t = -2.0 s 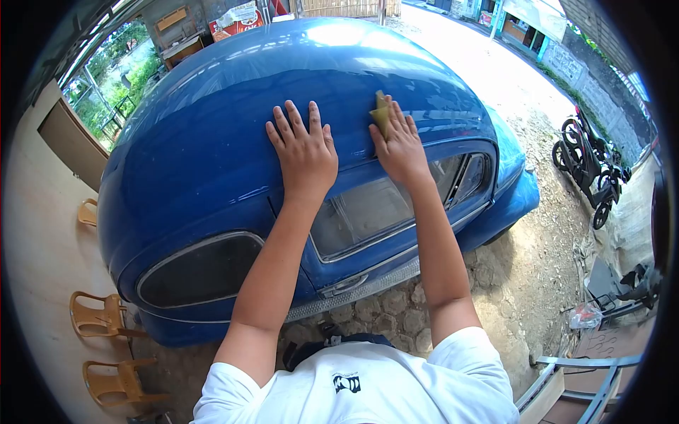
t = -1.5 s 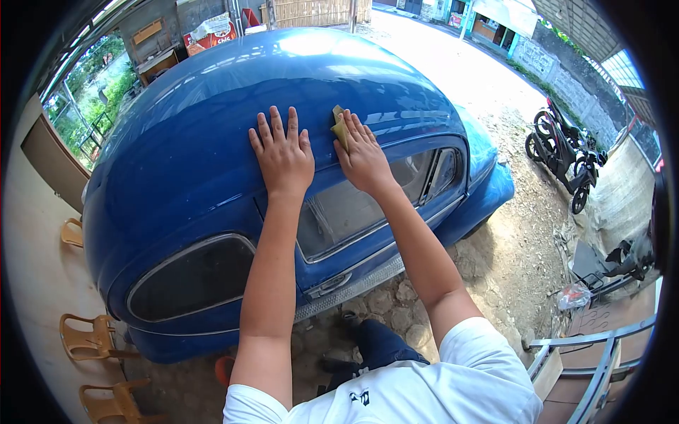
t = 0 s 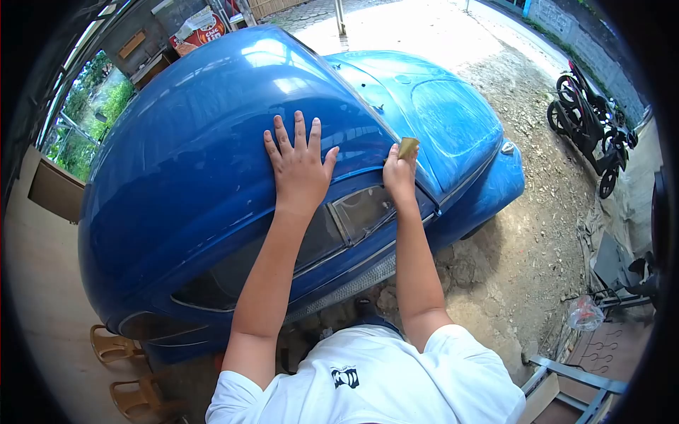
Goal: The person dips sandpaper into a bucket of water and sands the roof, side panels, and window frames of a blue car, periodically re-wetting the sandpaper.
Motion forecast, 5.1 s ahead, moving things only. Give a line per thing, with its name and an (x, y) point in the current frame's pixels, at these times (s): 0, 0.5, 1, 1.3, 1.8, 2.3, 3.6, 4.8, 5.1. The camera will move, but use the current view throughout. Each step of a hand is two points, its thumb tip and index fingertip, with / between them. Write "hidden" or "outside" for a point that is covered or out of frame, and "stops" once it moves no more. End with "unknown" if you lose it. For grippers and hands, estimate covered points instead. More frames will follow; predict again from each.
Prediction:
olive-yellow sandpaper sheet: (407, 148) (399, 139) (281, 109) (340, 82) (321, 88) (157, 163) (169, 194) (363, 148) (333, 94)
left hand: (332, 148)/(315, 120) (327, 145)/(313, 120) (235, 129)/(209, 120) (209, 135)/(180, 133) (150, 177)/(139, 171) (120, 210)/(116, 205) (148, 201)/(136, 190) (328, 129)/(303, 107) (322, 127)/(303, 108)
right hand: (392, 145)/(413, 144) (381, 138)/(405, 132) (277, 126)/(286, 98) (330, 89)/(346, 81) (307, 97)/(328, 81) (153, 177)/(160, 145) (176, 211)/(170, 181) (356, 164)/(363, 136) (329, 109)/(335, 88)

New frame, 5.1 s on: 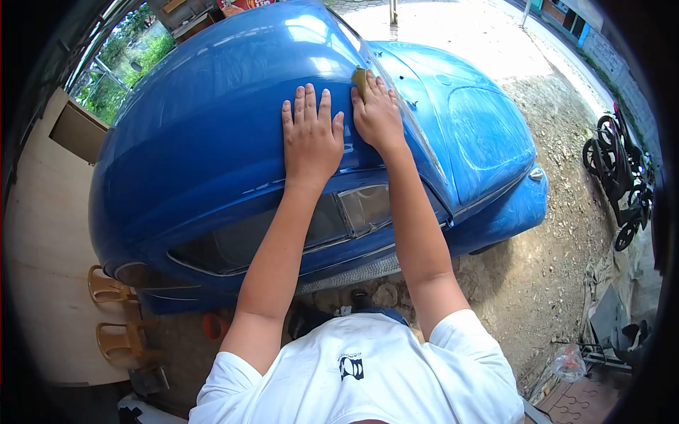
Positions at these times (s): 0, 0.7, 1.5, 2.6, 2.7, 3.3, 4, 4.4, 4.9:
olive-yellow sandpaper sheet: (361, 82) (373, 99) (444, 184) (441, 198) (451, 201) (450, 191) (454, 208) (458, 215) (453, 205)
left hand: (340, 114)/(324, 91) (334, 113)/(323, 90) (396, 137)/(373, 98) (442, 187)/(446, 170) (442, 186)/(445, 169) (438, 193)/(446, 173) (441, 193)/(446, 174) (442, 201)/(449, 179) (435, 217)/(445, 199)
right hand: (353, 96)/(364, 75) (364, 110)/(382, 89) (437, 181)/(444, 175) (441, 200)/(441, 193) (448, 203)/(445, 197) (451, 199)/(447, 189) (453, 212)/(450, 206) (455, 214)/(452, 213) (452, 206)/(452, 199)

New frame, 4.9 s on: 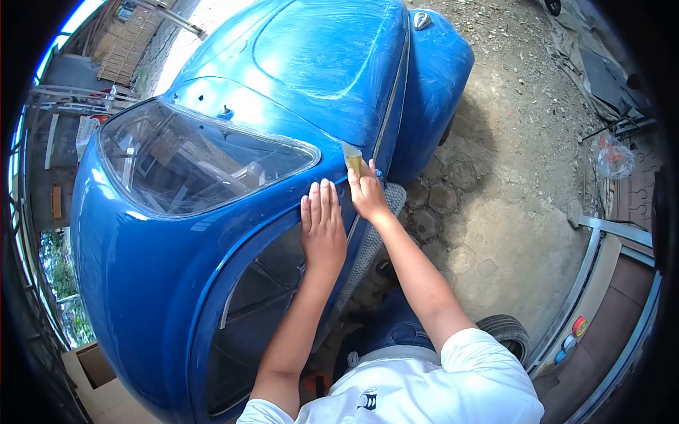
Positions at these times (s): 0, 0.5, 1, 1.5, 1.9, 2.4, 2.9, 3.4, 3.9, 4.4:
olive-yellow sandpaper sheet: (354, 162) (334, 146) (252, 228) (185, 328) (175, 354) (173, 366) (187, 418) (200, 419) (221, 414) (217, 405)
left hand: (339, 210)/(328, 184) (309, 239)/(282, 217) (230, 315)/(209, 310) (200, 366)/(184, 363) (203, 404)/(185, 399) outside/(188, 423) outside outside outside outside/(222, 422)
right hand: (351, 168)/(349, 155) (335, 156)/(329, 149) (264, 249)/(251, 219) (201, 335)/(189, 324) (184, 362)/(179, 351) (180, 372)/(183, 364) (192, 421)/(189, 417) (219, 422)/(201, 420) (236, 414)/(220, 418) (234, 408)/(218, 409)

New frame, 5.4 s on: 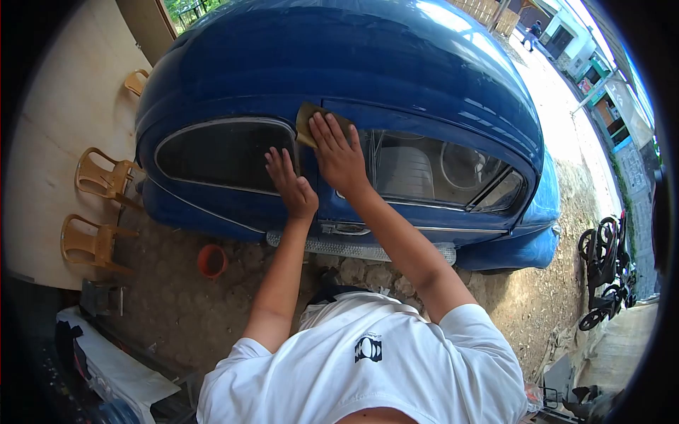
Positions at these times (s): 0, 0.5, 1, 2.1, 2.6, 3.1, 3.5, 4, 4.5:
olive-yellow sandpaper sheet: (311, 123) (346, 121) (439, 133) (519, 179) (518, 172) (519, 171) (524, 190) (519, 203) (513, 218)
left hand: (302, 177)/(284, 149) (340, 176)/(324, 143) (376, 157)/(369, 119) (511, 178)/(503, 148) (510, 181)/(504, 155) (520, 186)/(514, 159) (525, 195)/(519, 171) (522, 207)/(525, 190) (519, 205)/(522, 190)
right hand: (320, 148)/(312, 121) (348, 146)/(349, 118) (430, 142)/(447, 125) (516, 185)/(525, 174) (506, 185)/(518, 172) (512, 181)/(520, 168) (521, 194)/(529, 191) (518, 208)/(523, 207) (514, 219)/(514, 220)

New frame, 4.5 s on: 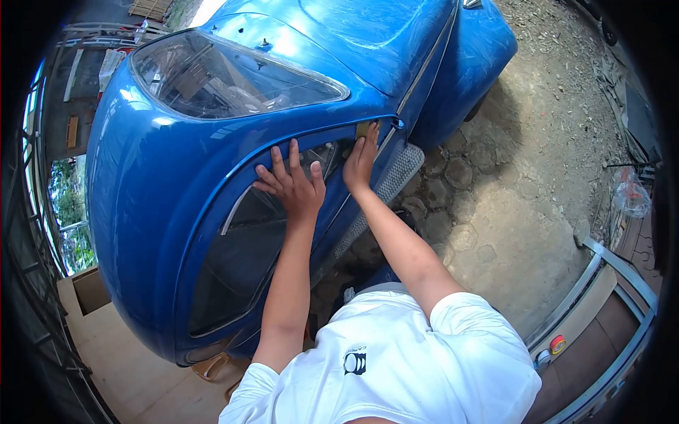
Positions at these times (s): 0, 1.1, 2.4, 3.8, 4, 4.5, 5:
olive-yellow sandpaper sheet: (364, 129) (364, 130) (253, 196) (188, 318) (190, 319) (186, 340) (271, 351)
left hand: (316, 162)/(291, 144) (322, 172)/(304, 150) (209, 283)/(187, 279) (202, 344)/(188, 339) (203, 346)/(191, 342) (212, 373)/(199, 356) (270, 363)/(261, 356)
right hand: (361, 137)/(374, 122) (349, 147)/(368, 128) (255, 215)/(257, 172) (196, 325)/(181, 313) (200, 324)/(183, 315) (199, 345)/(185, 344) (266, 351)/(264, 342)

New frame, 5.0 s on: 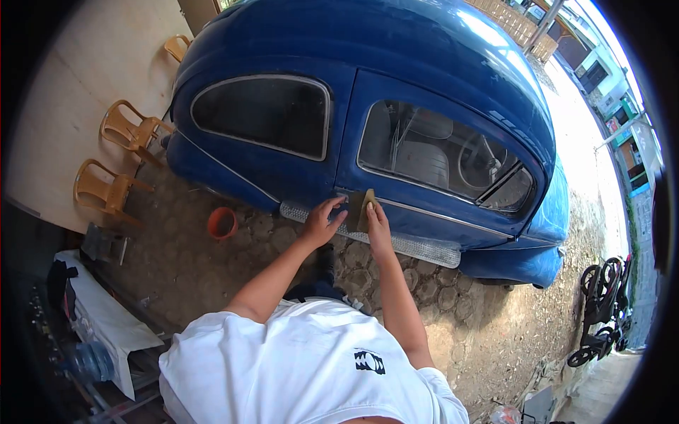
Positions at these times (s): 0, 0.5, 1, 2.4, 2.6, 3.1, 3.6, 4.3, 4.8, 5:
olive-yellow sandpaper sheet: (361, 210) (345, 245) (260, 241) (209, 225) (219, 225) hidden hidden (209, 219) (172, 197) (156, 195)
left hand: (346, 213)/(343, 198) (332, 248)/(320, 224) (247, 244)/(244, 238) (204, 228)/(203, 229) (212, 228)/(211, 228) (227, 232)/(225, 229) (229, 234)/(231, 235) (205, 224)/(205, 223) (170, 200)/(177, 200) (156, 194)/(161, 192)
right hand: (369, 204)/(364, 198) (369, 240)/(350, 234) (267, 238)/(264, 237) (213, 220)/(214, 220) (224, 224)/(224, 223) (230, 229)/(226, 225) (233, 229)/(234, 230) (214, 216)/(210, 214) (174, 203)/(175, 194) (155, 199)/(156, 190)

